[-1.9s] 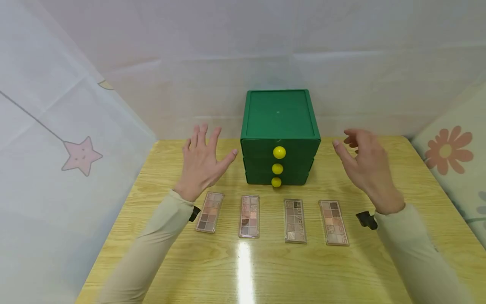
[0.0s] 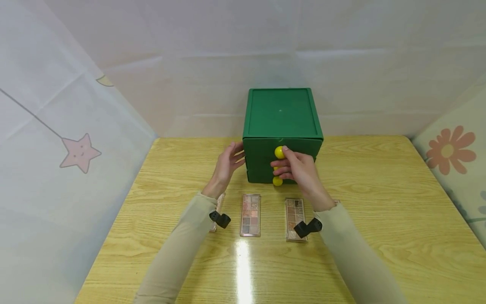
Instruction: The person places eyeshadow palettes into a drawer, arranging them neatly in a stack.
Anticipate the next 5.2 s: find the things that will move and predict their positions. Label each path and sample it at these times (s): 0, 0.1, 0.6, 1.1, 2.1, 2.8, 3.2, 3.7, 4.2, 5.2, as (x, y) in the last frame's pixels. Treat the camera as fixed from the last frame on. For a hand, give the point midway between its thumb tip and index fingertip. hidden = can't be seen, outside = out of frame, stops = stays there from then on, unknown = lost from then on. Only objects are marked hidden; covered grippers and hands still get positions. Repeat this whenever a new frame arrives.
green drawer with yellow knob: (282, 146) (282, 147) (283, 152) (283, 159) (283, 170) stops
left hand: (234, 142) (234, 142) (233, 144) (232, 145) (233, 145) (233, 146) (233, 148) (233, 151) (232, 154) (235, 162)
right hand: (274, 152) (274, 153) (274, 162) (274, 176) (274, 203) (275, 208) (275, 208) (292, 212) (338, 206) (329, 229)

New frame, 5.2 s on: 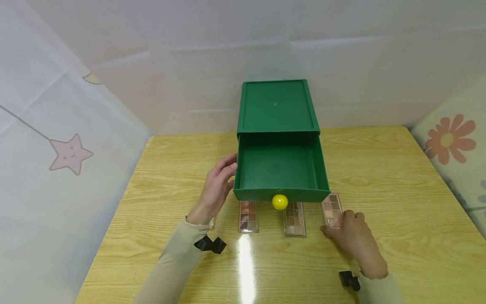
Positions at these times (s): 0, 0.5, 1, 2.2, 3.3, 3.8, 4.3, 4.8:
orange and brown eyeshadow palette: (333, 215) (334, 215) (347, 199) (339, 160) (280, 155) (273, 157) (262, 166) (255, 168)
right hand: (328, 224) (330, 229) (343, 212) (334, 174) (281, 169) (275, 172) (263, 181) (251, 179)

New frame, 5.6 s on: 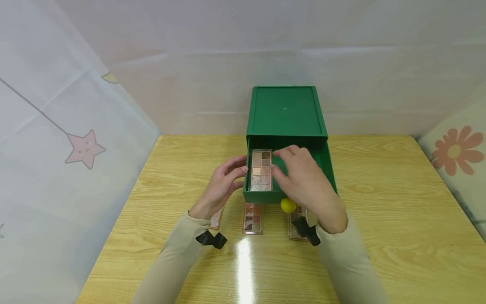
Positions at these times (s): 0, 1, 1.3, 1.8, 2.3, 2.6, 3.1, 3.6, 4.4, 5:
brown eyeshadow palette with lettering: (298, 220) (298, 220) (298, 220) (297, 218) (307, 213) (324, 210) (354, 193) (373, 168) (297, 152) (273, 155)
right hand: (268, 161) (306, 199) (291, 209) (290, 215) (298, 217) (314, 214) (347, 194) (364, 171) (292, 156) (269, 162)

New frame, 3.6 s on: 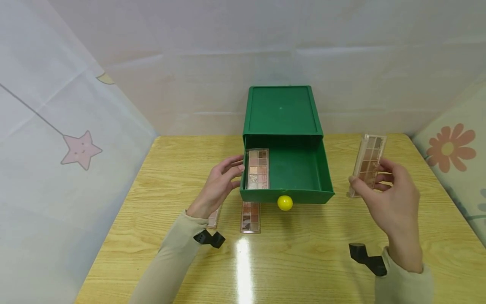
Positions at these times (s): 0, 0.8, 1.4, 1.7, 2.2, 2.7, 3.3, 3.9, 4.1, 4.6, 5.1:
brown eyeshadow palette with lettering: (368, 165) (293, 150) (269, 154) (266, 159) (264, 165) (258, 168) stops
right hand: (358, 168) (287, 154) (266, 161) (263, 167) (261, 178) (252, 174) (255, 164) (252, 239) (245, 238) (240, 216) (244, 217)

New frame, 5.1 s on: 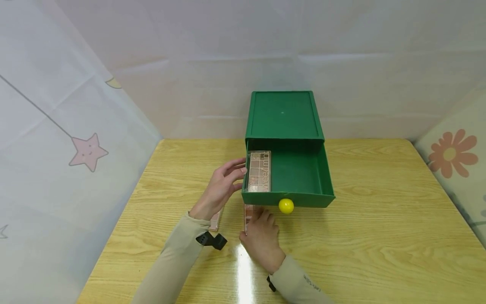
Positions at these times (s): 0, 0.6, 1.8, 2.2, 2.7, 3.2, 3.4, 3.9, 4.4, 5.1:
pink and peach eyeshadow palette: (251, 215) (259, 214) (334, 195) (355, 182) (352, 161) (311, 151) (296, 153) (280, 160) (272, 166) (261, 168)
right hand: (246, 219) (255, 223) (326, 213) (348, 197) (347, 177) (307, 168) (295, 169) (280, 177) (273, 182) (256, 184)

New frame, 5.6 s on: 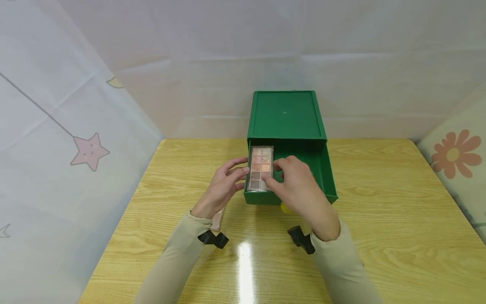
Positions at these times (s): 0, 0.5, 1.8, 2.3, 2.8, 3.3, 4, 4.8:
pale pink eyeshadow palette: (217, 217) (217, 217) (217, 217) (217, 217) (217, 209) (218, 208) (223, 197) (229, 167)
left hand: (242, 163) (242, 164) (231, 172) (209, 210) (213, 217) (210, 215) (213, 201) (220, 162)
right hand: (263, 174) (335, 167) (319, 181) unknown

